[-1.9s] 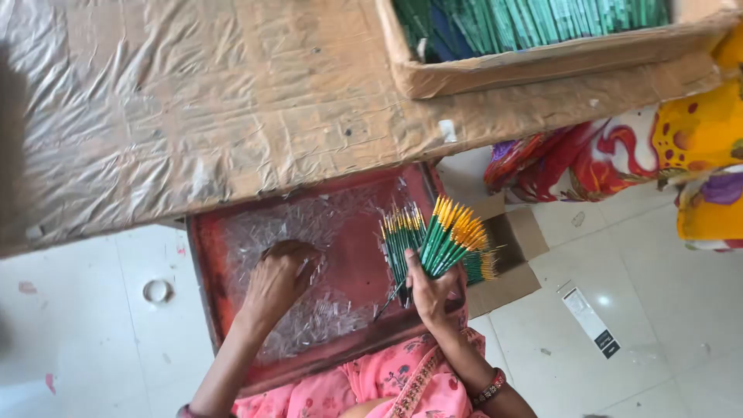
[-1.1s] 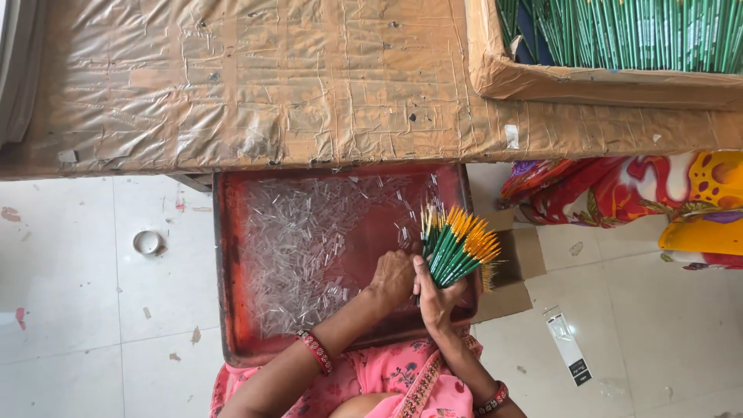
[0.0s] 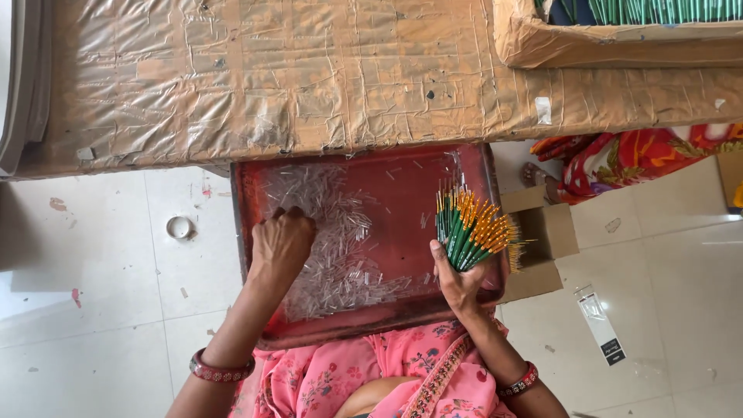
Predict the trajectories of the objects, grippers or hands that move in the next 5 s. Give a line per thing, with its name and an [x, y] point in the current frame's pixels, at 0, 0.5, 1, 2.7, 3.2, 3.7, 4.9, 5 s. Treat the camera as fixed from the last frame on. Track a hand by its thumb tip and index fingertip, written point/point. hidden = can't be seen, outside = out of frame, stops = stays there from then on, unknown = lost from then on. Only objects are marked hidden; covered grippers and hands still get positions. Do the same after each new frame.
bunch of green paintbrushes: [474, 238] [478, 236] [496, 243] hidden hidden hidden [499, 259] [502, 257]
left hand: [303, 224]/[309, 225] [361, 241]/[358, 238] [402, 221]/[398, 222] [429, 148]/[427, 147] [410, 182]/[407, 182] [377, 238]/[377, 236] [406, 189]/[423, 183] [415, 199]/[426, 194]
right hand: [436, 243]/[443, 249] [437, 244]/[441, 244] [454, 245]/[458, 244] unknown

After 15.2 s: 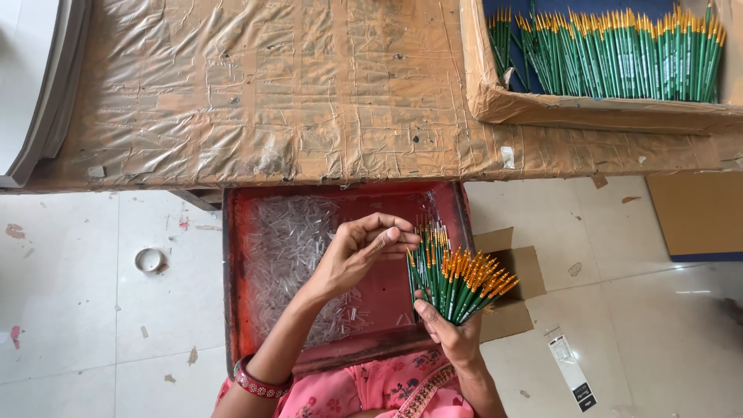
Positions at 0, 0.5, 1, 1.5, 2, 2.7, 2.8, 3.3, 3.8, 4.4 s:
bunch of green paintbrushes: [464, 286] [413, 283] [459, 278] [457, 282] [432, 264] [420, 262] [430, 260] [459, 270] [464, 288] [454, 271]
left hand: [392, 231]/[408, 228] [390, 241]/[390, 233] [391, 236]/[403, 231] [398, 244]/[402, 245] [373, 238]/[369, 235] [350, 244]/[352, 248] [347, 243]/[349, 246] [378, 246]/[381, 237] [391, 235]/[406, 231] [393, 251]/[392, 240]
right hand: [423, 304]/[426, 292] [412, 290]/[420, 281] [419, 293]/[423, 290] [416, 296]/[418, 294] [408, 276]/[409, 284] [397, 281]/[393, 288] [408, 277]/[404, 282] [426, 288]/[425, 283] [421, 304]/[423, 299] [421, 283]/[423, 294]

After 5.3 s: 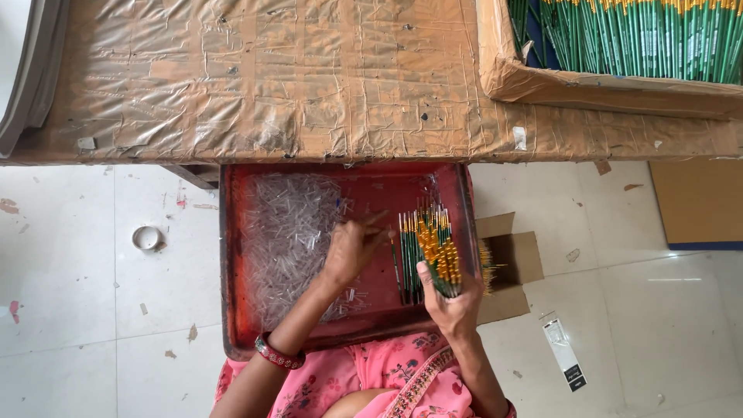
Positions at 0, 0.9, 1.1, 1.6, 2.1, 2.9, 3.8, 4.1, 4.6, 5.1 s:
bunch of green paintbrushes: [439, 258] [453, 269] [409, 264] [425, 244] [418, 249] [462, 272] [469, 268] [471, 272] [428, 258] [447, 259]
single green paintbrush: hidden hidden hidden hidden hidden hidden [424, 260] [423, 264] [404, 266] hidden
left hand: [390, 233]/[385, 216] [400, 233]/[399, 234] [383, 225]/[380, 226] [333, 236]/[325, 230] [326, 242]/[329, 244] [391, 220]/[405, 214] [404, 231]/[413, 224] [405, 226]/[419, 222] [391, 232]/[392, 215] [396, 242]/[399, 229]
right hand: [423, 266]/[429, 269] [413, 282]/[413, 273] [410, 273]/[416, 279] [406, 261]/[408, 275] [406, 271]/[403, 266] [421, 286]/[421, 278] [429, 284]/[429, 279] [427, 290]/[427, 283] [427, 266]/[432, 261] [420, 270]/[418, 265]

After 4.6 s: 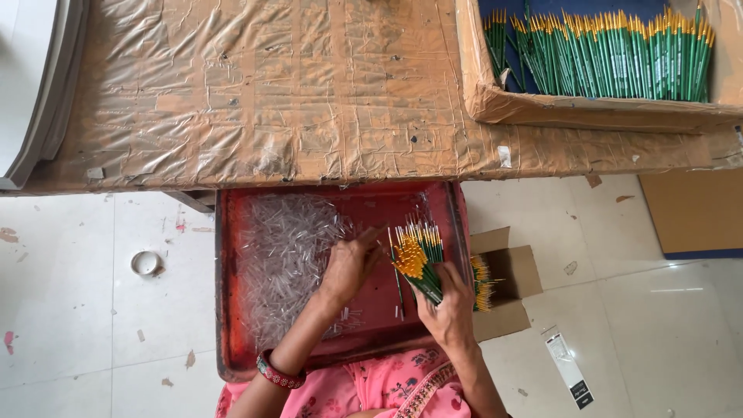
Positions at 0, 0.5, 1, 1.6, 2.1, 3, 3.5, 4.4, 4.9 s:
bunch of green paintbrushes: [419, 269] [437, 269] [457, 285] [440, 275] [458, 280] [424, 260] [437, 255] [451, 246] [452, 276]
single green paintbrush: hidden hidden [415, 277] [393, 278] hidden hidden hidden hidden hidden
left hand: [383, 245]/[384, 229] [388, 255]/[390, 242] [390, 234]/[404, 231] [387, 250]/[384, 231] [392, 238]/[406, 234] [332, 225]/[325, 223] [347, 227]/[350, 228] [354, 239]/[356, 232] [381, 242]/[393, 237]
right hand: [418, 277]/[423, 272] [412, 280]/[410, 276] [417, 299]/[422, 292] [421, 276]/[423, 272] [417, 297]/[419, 292] [430, 271]/[437, 274] [413, 270]/[410, 275] [426, 259]/[419, 268] [415, 293]/[414, 290]

